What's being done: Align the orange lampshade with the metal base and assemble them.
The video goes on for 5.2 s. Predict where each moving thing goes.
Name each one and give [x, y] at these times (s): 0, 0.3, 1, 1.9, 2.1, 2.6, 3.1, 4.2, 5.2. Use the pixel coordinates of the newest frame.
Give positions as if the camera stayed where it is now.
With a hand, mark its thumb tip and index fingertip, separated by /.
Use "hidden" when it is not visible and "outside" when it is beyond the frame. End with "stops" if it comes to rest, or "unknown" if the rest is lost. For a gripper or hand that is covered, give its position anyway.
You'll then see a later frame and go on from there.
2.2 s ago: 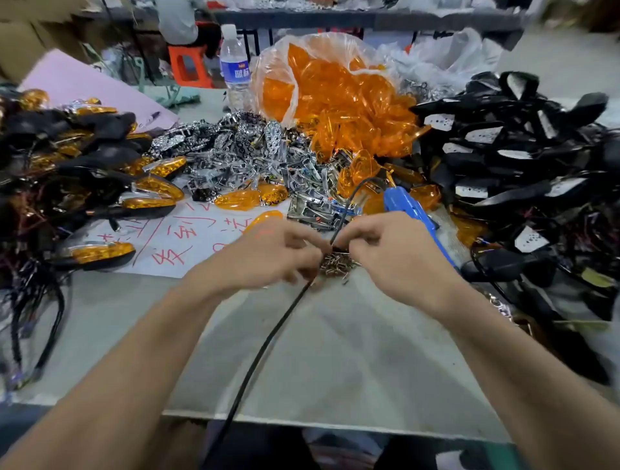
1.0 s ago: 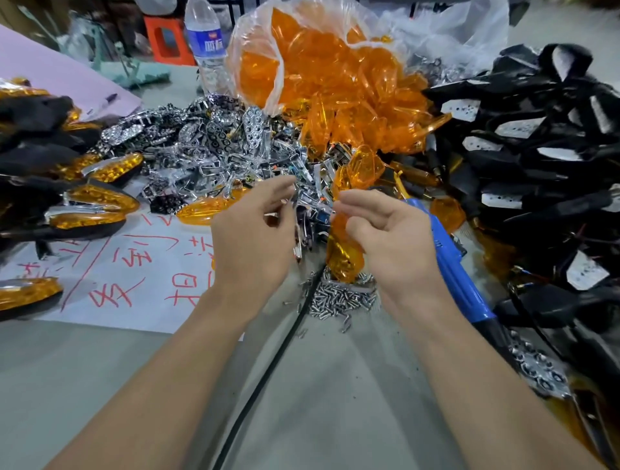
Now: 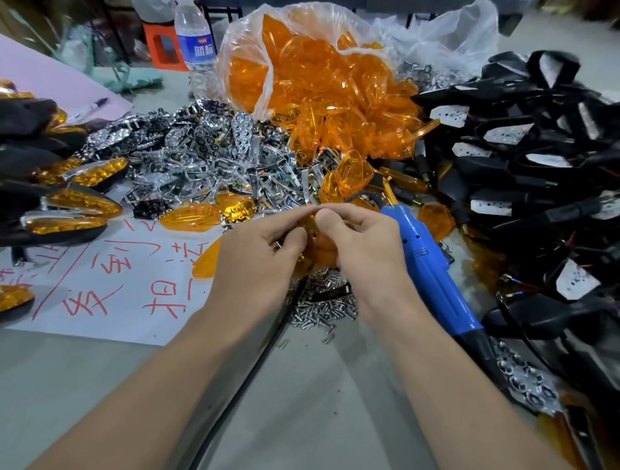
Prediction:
orange lampshade: [316, 247] [283, 231] [271, 228] [283, 223] [289, 218] [294, 236] [290, 234] [273, 217] [277, 254]
chrome trim strip: [306, 222] [307, 226] [307, 234] [307, 244] [302, 241] [304, 244] [294, 228] [278, 221] hidden
left hand: [299, 230]/[323, 200] [265, 217]/[258, 195] [277, 217]/[292, 215] [293, 239]/[294, 219] [293, 244]/[301, 221] [291, 245]/[309, 232] [291, 241]/[303, 219] [287, 220]/[278, 209] [277, 265]/[280, 240]
right hand: [321, 215]/[311, 214] [295, 242]/[290, 223] [305, 204]/[313, 211] [312, 227]/[314, 221] [306, 232]/[302, 225] [304, 231]/[302, 225] [292, 223]/[309, 234] [279, 250]/[293, 245] [339, 227]/[321, 214]

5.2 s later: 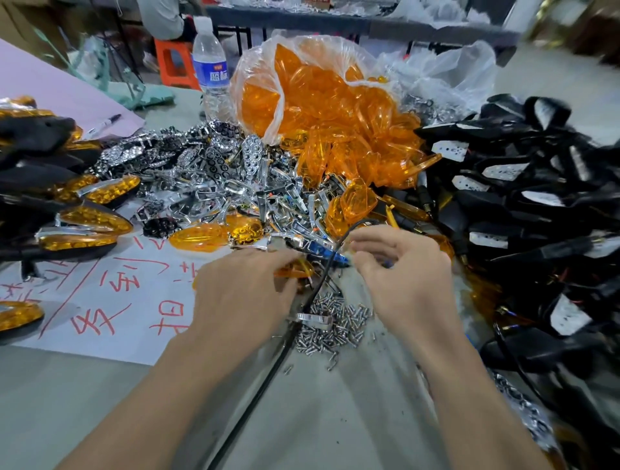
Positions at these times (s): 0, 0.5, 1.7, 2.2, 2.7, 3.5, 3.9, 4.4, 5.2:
black lamp housing with cable: hidden hidden [249, 225] [274, 244] [276, 254] [224, 228] [222, 223] [265, 240] [277, 250]
chrome reflector plate with holes: hidden hidden hidden hidden hidden hidden hidden [267, 211] [281, 220]
left hand: [294, 284]/[299, 261] [284, 257]/[297, 215] [252, 210]/[261, 187] [270, 225]/[288, 197] [277, 230]/[292, 215] [218, 220]/[226, 194] [217, 216]/[224, 189] [259, 224]/[269, 193] [277, 222]/[280, 202]
right hand: [360, 252]/[344, 239] [458, 240]/[452, 192] [249, 275]/[229, 275] [284, 228]/[282, 210] [281, 227]/[278, 212] [266, 159]/[259, 118] [264, 138]/[243, 137] [275, 229]/[272, 191] [289, 233]/[292, 218]

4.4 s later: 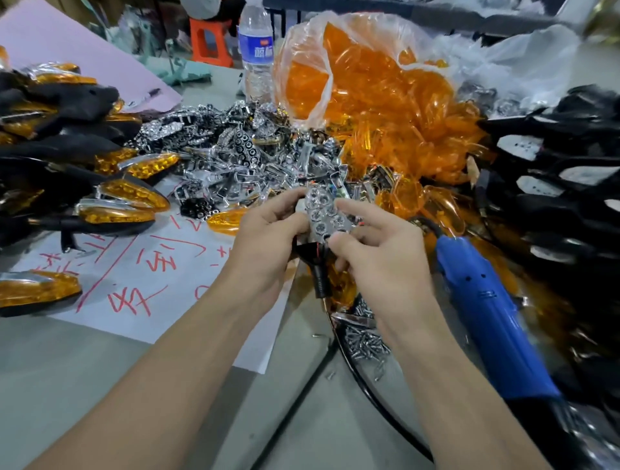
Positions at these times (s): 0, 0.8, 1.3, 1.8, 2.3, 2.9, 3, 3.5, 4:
black lamp housing with cable: [312, 244] [323, 255] [318, 256] [325, 256] [332, 257] [327, 238] [328, 237] [329, 232] [331, 249]
chrome reflector plate with holes: [323, 215] [332, 225] [322, 237] [324, 240] [332, 239] [328, 228] [331, 227] [330, 222] [327, 235]
left hand: [306, 227]/[322, 195] [325, 226]/[330, 205] [324, 226]/[330, 210] [315, 216]/[337, 210] [318, 213]/[343, 206] [316, 231]/[326, 198] [316, 231]/[326, 196] [321, 230]/[332, 200] [316, 225]/[326, 196]
right hand: [328, 234]/[331, 195] [341, 239]/[348, 224] [333, 243]/[338, 246] [341, 245]/[337, 230] [334, 242]/[340, 238] [320, 248]/[344, 203] [321, 248]/[335, 214] [318, 236]/[335, 212] [322, 254]/[323, 226]

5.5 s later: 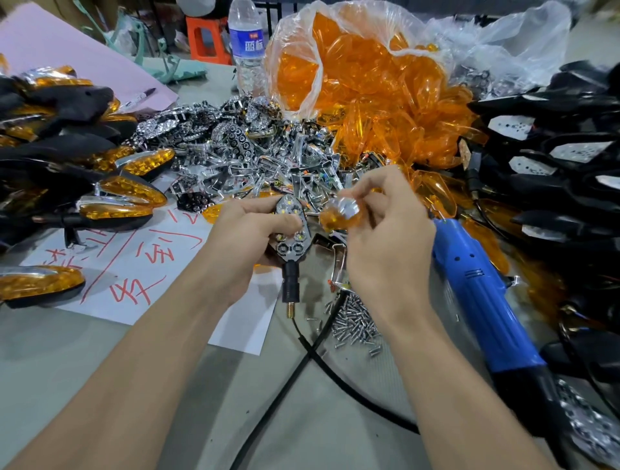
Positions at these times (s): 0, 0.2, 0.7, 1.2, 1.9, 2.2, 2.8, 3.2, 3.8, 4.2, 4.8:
orange lampshade: [339, 214] [326, 226] [335, 196] [307, 218] [300, 217] [296, 214] [302, 224] [304, 225] [297, 222] [306, 221] [304, 212]
chrome trim strip: [347, 207] [317, 235] [334, 190] [323, 223] [311, 224] [312, 219] [320, 227] [321, 229] [304, 222] [299, 231] [305, 230]
black lamp housing with cable: [291, 242] [289, 241] [283, 228] [287, 227] [289, 224] [287, 235] [293, 244] [295, 243] [309, 244] [325, 225] [327, 216]
chrome reflector plate with holes: [291, 229] [288, 228] [280, 214] [282, 208] hidden hidden hidden hidden hidden hidden hidden
left hand: [297, 224]/[295, 211] [298, 225]/[305, 214] [288, 207]/[291, 206] [291, 206]/[300, 189] [279, 200]/[302, 182] [283, 191]/[297, 181] [288, 199]/[300, 191] [287, 201]/[296, 190] [283, 197]/[296, 190] [288, 194]/[306, 191] [289, 182]/[313, 180]
right hand: [353, 204]/[349, 193] [337, 245]/[300, 204] [317, 207]/[336, 180] [319, 257]/[310, 203] [309, 247]/[290, 188] [307, 245]/[294, 188] [321, 255]/[303, 200] [325, 251]/[299, 200] [303, 228]/[315, 186] [300, 236]/[302, 195] [308, 221]/[308, 183]

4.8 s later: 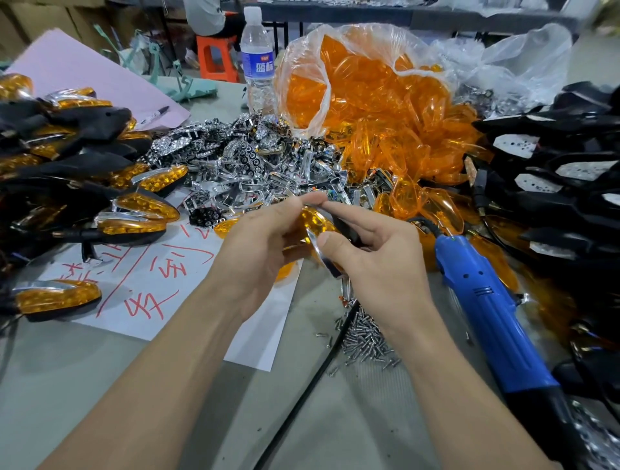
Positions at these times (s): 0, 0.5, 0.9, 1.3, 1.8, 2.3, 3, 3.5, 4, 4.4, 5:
orange lampshade: [319, 231] [326, 237] [340, 216] [341, 214] [351, 212] [394, 192] [347, 225] [332, 229] [333, 226] [332, 236] [284, 177]
chrome trim strip: [318, 246] [326, 253] [348, 229] [349, 219] [362, 219] [390, 185] [332, 220] [320, 229] [322, 226] [328, 207] hidden
black lamp housing with cable: [339, 233] [343, 234] [348, 252] [340, 253] [333, 234] [375, 183] [339, 206] [331, 209] [332, 208] [332, 202] [304, 188]
left hand: [302, 200]/[325, 198] [307, 214]/[326, 213] [340, 237]/[343, 195] [356, 244]/[338, 183] [369, 234]/[367, 192] [295, 219]/[290, 186] [335, 227]/[352, 201] [320, 209]/[349, 198] [324, 221]/[344, 201] [326, 201]/[333, 190] [310, 200]/[307, 173]
right hand: [321, 238]/[321, 201] [328, 239]/[325, 201] [356, 207]/[334, 202] [341, 217]/[339, 196] [356, 216]/[350, 209] [410, 189]/[404, 189] [329, 241]/[335, 207] [314, 250]/[318, 199] [314, 247]/[323, 188] [322, 214]/[317, 220] [352, 207]/[366, 172]

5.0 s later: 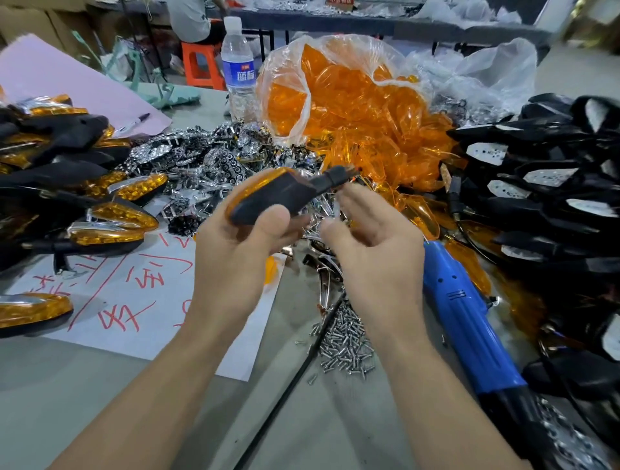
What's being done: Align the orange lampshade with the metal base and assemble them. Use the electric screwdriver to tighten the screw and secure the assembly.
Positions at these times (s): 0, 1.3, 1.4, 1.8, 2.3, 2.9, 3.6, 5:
black lamp housing with cable: [276, 199] [259, 253] [265, 258] [281, 259] [290, 266] [298, 268] [272, 248] [268, 248]
blue electric screwdriver: [472, 328] [472, 328] [472, 328] [472, 328] [472, 328] [472, 328] [463, 331] [437, 222]
small silver screw: hidden hidden hidden hidden [337, 275] [313, 264] hidden hidden
left hand: [282, 210]/[280, 183] [262, 225]/[277, 233] [268, 230]/[288, 232] [284, 218]/[296, 245] [278, 215]/[312, 235] [287, 228]/[321, 238] [267, 221]/[301, 233] [257, 220]/[271, 251]
right hand: [323, 217]/[337, 183] [350, 307]/[346, 304] [349, 299]/[344, 302] [368, 300]/[352, 291] [343, 272]/[344, 287] [316, 264]/[323, 277] [424, 319]/[448, 269] [421, 214]/[414, 200]

